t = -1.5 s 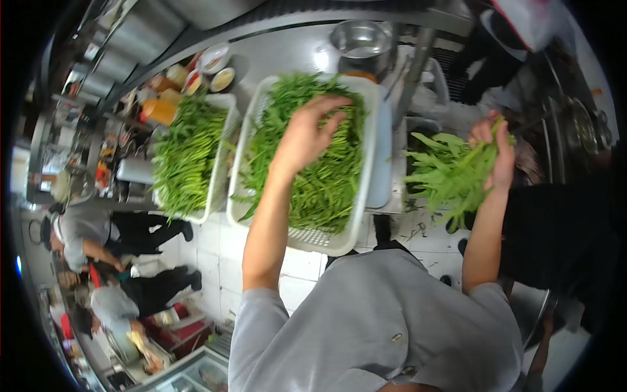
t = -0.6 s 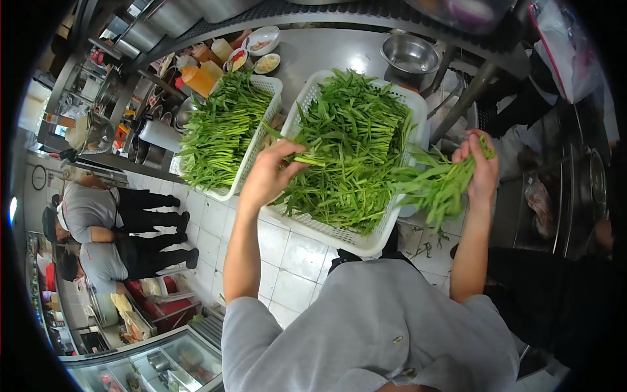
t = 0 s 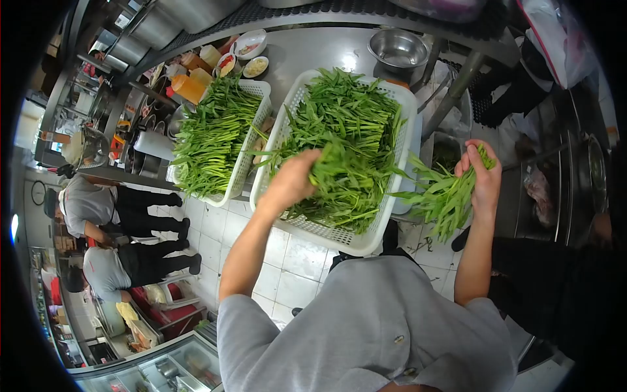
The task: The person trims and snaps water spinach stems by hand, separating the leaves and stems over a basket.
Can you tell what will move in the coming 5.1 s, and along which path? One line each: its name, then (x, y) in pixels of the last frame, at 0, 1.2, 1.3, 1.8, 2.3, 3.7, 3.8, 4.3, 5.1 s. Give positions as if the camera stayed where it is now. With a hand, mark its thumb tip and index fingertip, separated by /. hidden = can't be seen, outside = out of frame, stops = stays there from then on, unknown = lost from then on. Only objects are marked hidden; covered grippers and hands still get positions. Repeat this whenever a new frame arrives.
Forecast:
bunch of water spinach: (449, 191) (449, 167) (437, 162) (379, 141) (448, 169) (415, 157) (421, 168) (421, 157) (366, 131)
left hand: (321, 187)/(327, 153) (258, 109)/(259, 99) (257, 111)/(258, 97) (307, 153)/(309, 139) (420, 177)/(422, 170) (353, 130)/(358, 114) (363, 134)/(367, 122) (302, 91)/(295, 84) (295, 102)/(293, 102)
right hand: (471, 145)/(465, 143) (441, 130)/(438, 123) (407, 126)/(405, 117) (327, 149)/(329, 137) (427, 180)/(432, 170) (429, 119)/(427, 119) (465, 122)/(455, 121) (431, 115)/(426, 115) (325, 105)/(331, 96)

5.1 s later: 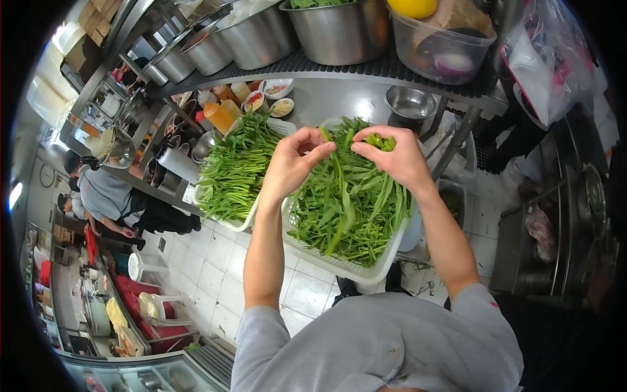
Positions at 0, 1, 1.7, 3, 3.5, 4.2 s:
bunch of water spinach: (384, 171) (436, 184) (499, 220) (475, 238) (468, 223) (489, 248)
left hand: (329, 144)/(326, 144) (387, 180)/(386, 171) (457, 184)/(465, 171) (459, 184)/(461, 189) (450, 205)/(451, 191) (469, 239)/(470, 229)
right hand: (355, 149)/(358, 142) (401, 182)/(402, 174) (525, 189)/(521, 186) (467, 224)/(468, 216) (477, 191)/(473, 187) (478, 239)/(482, 232)

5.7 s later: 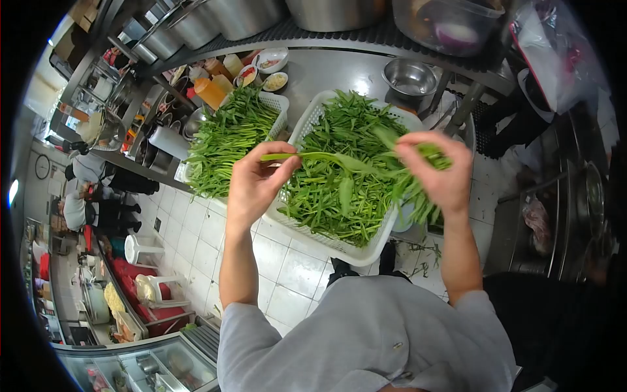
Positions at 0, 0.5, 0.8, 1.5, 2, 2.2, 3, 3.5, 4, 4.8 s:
bunch of water spinach: (421, 181) (411, 174) (450, 194) (496, 215) (459, 222) (465, 209) (411, 214) (444, 211) (459, 261) (460, 229)
left hand: (293, 161)/(293, 150) (339, 171)/(335, 158) (389, 189)/(393, 177) (482, 177)/(483, 163) (445, 202)/(449, 193) (364, 169)/(366, 162) (324, 176)/(330, 165) (332, 177)/(338, 165) (342, 216)/(358, 191) (334, 176)/(336, 170)
right hand: (402, 146)/(401, 142) (363, 171)/(360, 160) (406, 192)/(411, 182) (523, 186)/(520, 182) (469, 190)/(467, 185) (516, 171)/(506, 167) (404, 166)/(400, 156) (475, 168)/(468, 167) (479, 236)/(481, 229) (501, 211)/(501, 198)

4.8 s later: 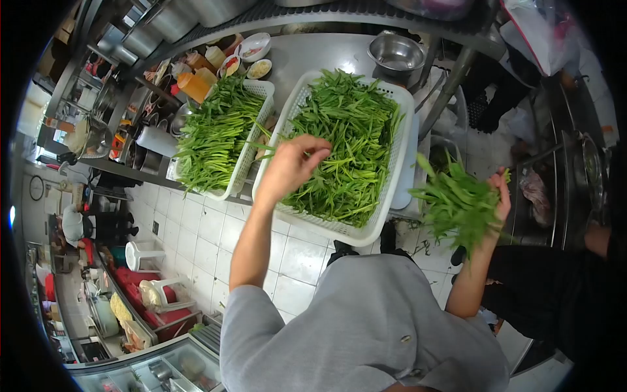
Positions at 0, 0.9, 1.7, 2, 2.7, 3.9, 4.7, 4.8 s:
bunch of water spinach: (460, 201) (424, 177) (388, 155) (422, 173) (477, 195) (381, 158) (460, 173) (481, 176)
left hand: (326, 154)/(328, 147) (342, 155)/(340, 145) (324, 120)/(330, 103) (319, 115)/(323, 100) (334, 159)/(333, 152) (315, 138)/(320, 121) (433, 131)/(433, 126) (444, 134)/(448, 126)
right hand: (502, 181)/(499, 167) (447, 140)/(445, 131) (339, 132)/(343, 128) (403, 148)/(400, 139) (521, 162)/(517, 154) (331, 142)/(339, 126) (478, 138)/(475, 136) (509, 142)/(504, 140)

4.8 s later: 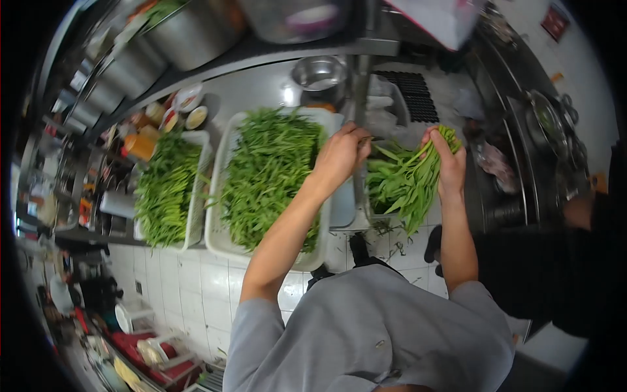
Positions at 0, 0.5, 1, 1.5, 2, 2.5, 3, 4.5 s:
bunch of water spinach: (411, 174) (420, 171) (262, 197) (149, 170) (162, 179) (169, 193) (169, 193) hidden
left hand: (363, 145)/(366, 135) (337, 132)/(344, 124) (233, 205)/(188, 152) (151, 180)/(137, 148) (164, 165)/(163, 149) (174, 212)/(161, 190) unknown
right hand: (432, 133)/(426, 132) (427, 136)/(423, 138) (234, 158)/(235, 156) (145, 136)/(147, 137) (159, 146)/(163, 137) (161, 176)/(162, 162) (158, 174)/(162, 157) (305, 220)/(296, 212)

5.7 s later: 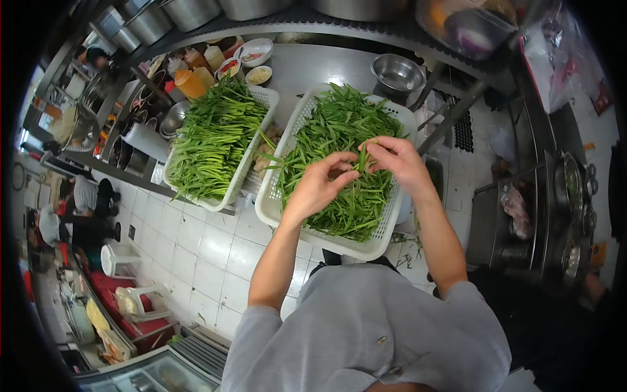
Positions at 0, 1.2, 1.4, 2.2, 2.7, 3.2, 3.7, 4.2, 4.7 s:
small bunch of water spinach: (362, 165) (438, 174) (451, 173) (387, 121) (383, 137) (465, 171) (493, 191) (470, 187) (442, 176)
left hand: (355, 177)/(352, 157) (373, 155)/(371, 151) (363, 127)/(357, 121) (353, 93)/(349, 68) (352, 146)/(356, 134) (430, 167)/(426, 160) (470, 163)/(469, 155) (385, 152)/(375, 146) (365, 132)/(361, 133)
right hand: (369, 150)/(363, 149) (458, 156)/(452, 153) (457, 151)/(452, 145) (364, 128)/(362, 114) (365, 145)/(364, 133) (438, 167)/(445, 163) (511, 170)/(507, 165) (504, 157)/(492, 145) (436, 135)/(429, 131)

